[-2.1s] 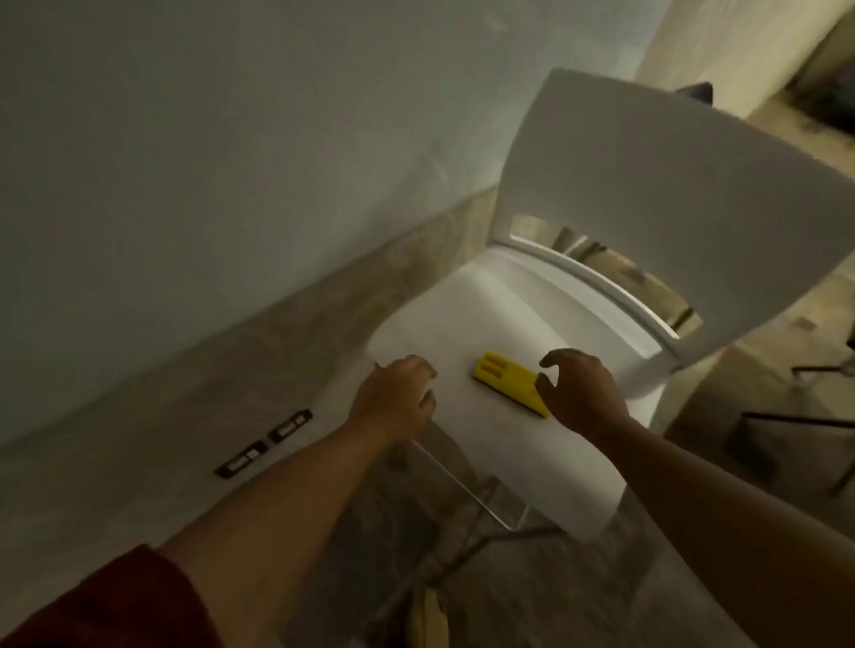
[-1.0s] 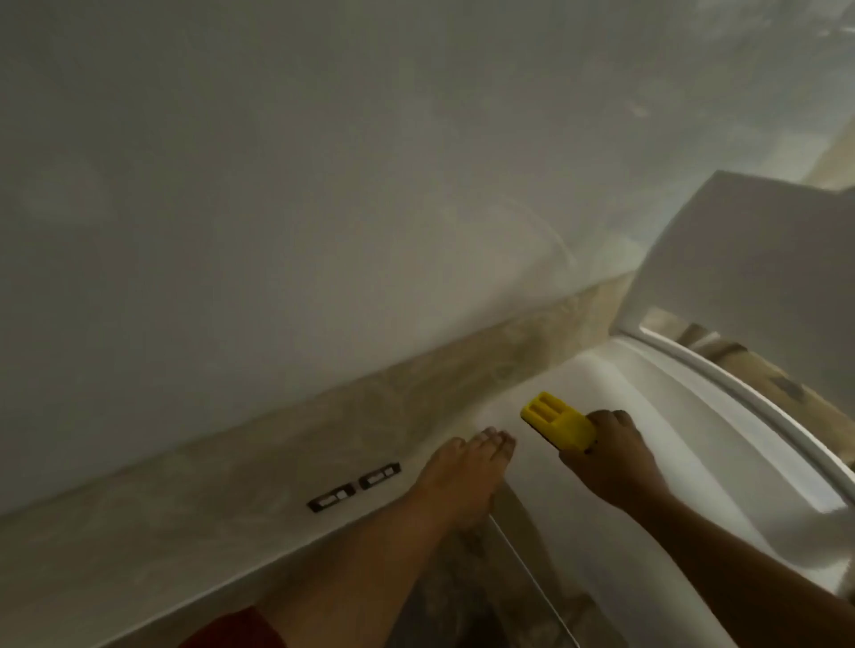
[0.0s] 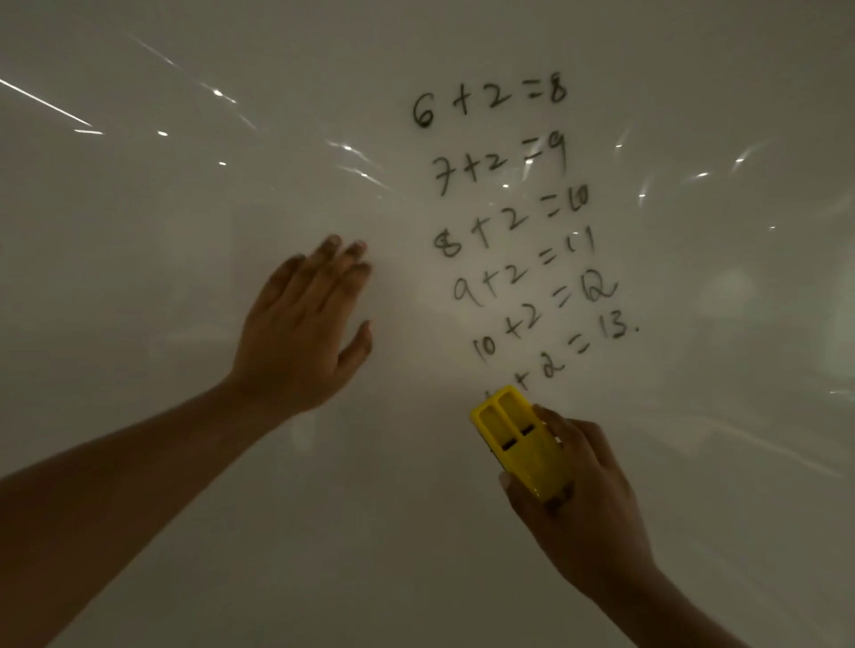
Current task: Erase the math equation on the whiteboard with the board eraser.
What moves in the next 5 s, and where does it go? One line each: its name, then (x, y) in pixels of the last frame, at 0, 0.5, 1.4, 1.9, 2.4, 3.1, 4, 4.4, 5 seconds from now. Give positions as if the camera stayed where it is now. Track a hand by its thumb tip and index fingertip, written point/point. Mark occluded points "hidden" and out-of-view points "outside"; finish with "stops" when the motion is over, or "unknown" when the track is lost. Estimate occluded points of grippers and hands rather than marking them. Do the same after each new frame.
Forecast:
yellow board eraser: (526, 449) (545, 406) (504, 458) (568, 424) (640, 363) (621, 364) (527, 387) (571, 337) (614, 304)
left hand: (358, 317)/(348, 259) (361, 324)/(331, 254) (358, 324)/(330, 257) (361, 327)/(331, 258) (359, 334)/(332, 261) (365, 321)/(334, 247) (390, 267)/(363, 195) stops
right hand: (507, 477)/(537, 407) (533, 431)/(558, 383) (512, 484)/(513, 435) (565, 447)/(577, 402) (621, 385)/(651, 340) (604, 388)/(633, 336) (523, 402)/(531, 349) (576, 350)/(598, 312) (592, 333)/(623, 279)

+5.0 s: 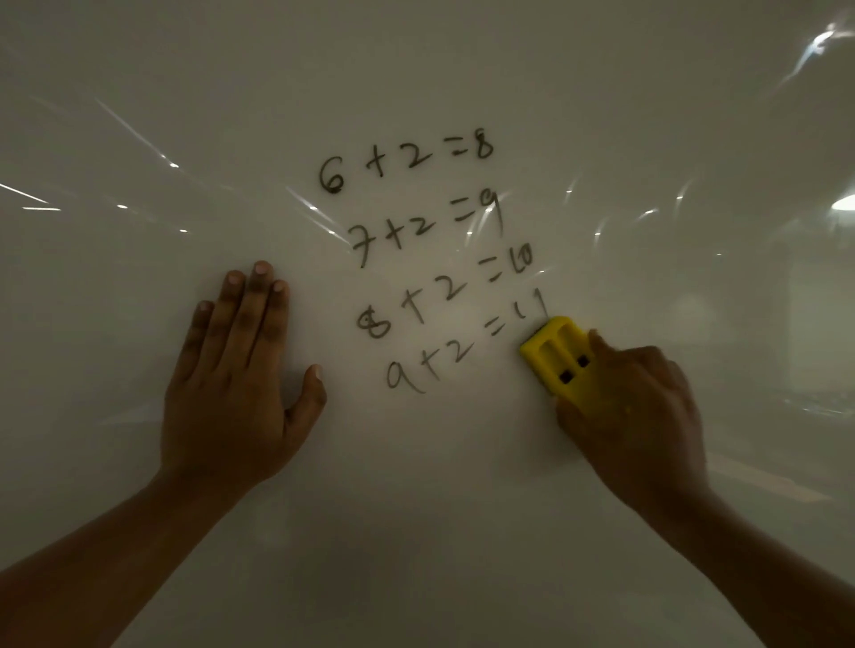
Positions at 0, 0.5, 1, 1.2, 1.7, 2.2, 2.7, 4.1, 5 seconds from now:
yellow board eraser: (577, 375) (558, 492) (455, 438) (476, 383) (422, 376) (392, 375) (555, 295) (349, 252) (318, 220)
left hand: (305, 359)/(263, 279) (305, 362)/(266, 279) (305, 361)/(264, 281) (303, 361)/(261, 284) (302, 361)/(261, 283) (288, 364)/(260, 290) (288, 367)/(263, 291) (293, 374)/(267, 298) (296, 379)/(268, 299)
right hand: (557, 411)/(583, 345) (547, 522)/(562, 463) (454, 465)/(464, 393) (447, 417)/(484, 350) (406, 412)/(433, 343) (392, 392)/(412, 319) (529, 287)/(580, 247) (333, 288)/(356, 218) (324, 232)/(353, 158)

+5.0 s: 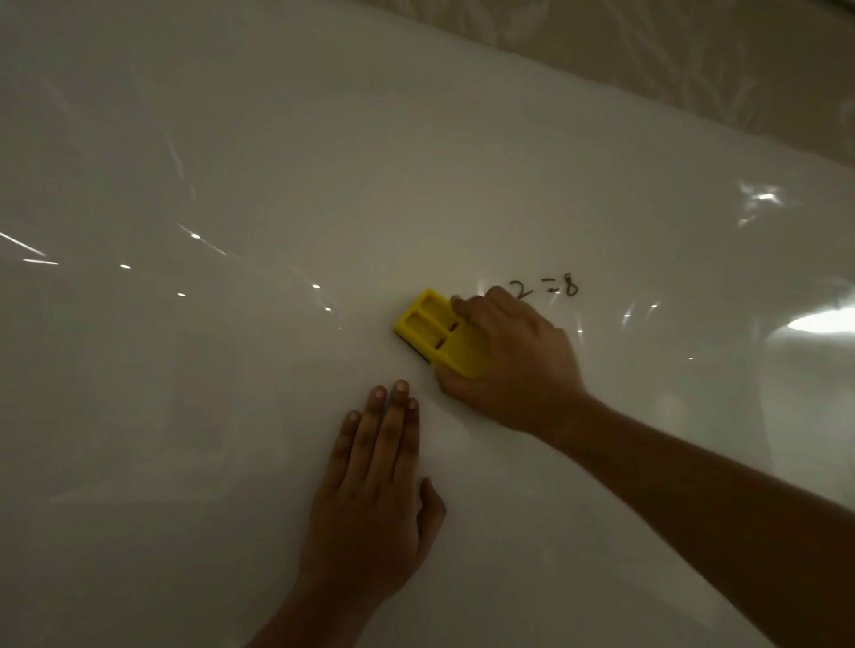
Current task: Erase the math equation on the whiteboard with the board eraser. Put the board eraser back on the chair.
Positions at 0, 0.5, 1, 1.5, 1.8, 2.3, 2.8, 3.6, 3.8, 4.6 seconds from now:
yellow board eraser: (450, 338) (519, 299) (570, 472) outside (617, 382) outside (630, 484) outside outside hidden
left hand: (411, 477)/(395, 400) (414, 478)/(396, 406) (401, 469)/(394, 405) (403, 470)/(395, 402) (354, 538)/(328, 458) (348, 557)/(327, 476) (345, 563)/(326, 477) outside outside unknown
right hand: (459, 349)/(483, 291) (507, 320)/(529, 269) (572, 462)/(593, 417) outside (582, 350)/(621, 339) outside/(483, 632) (600, 520)/(636, 475) outside outside unknown

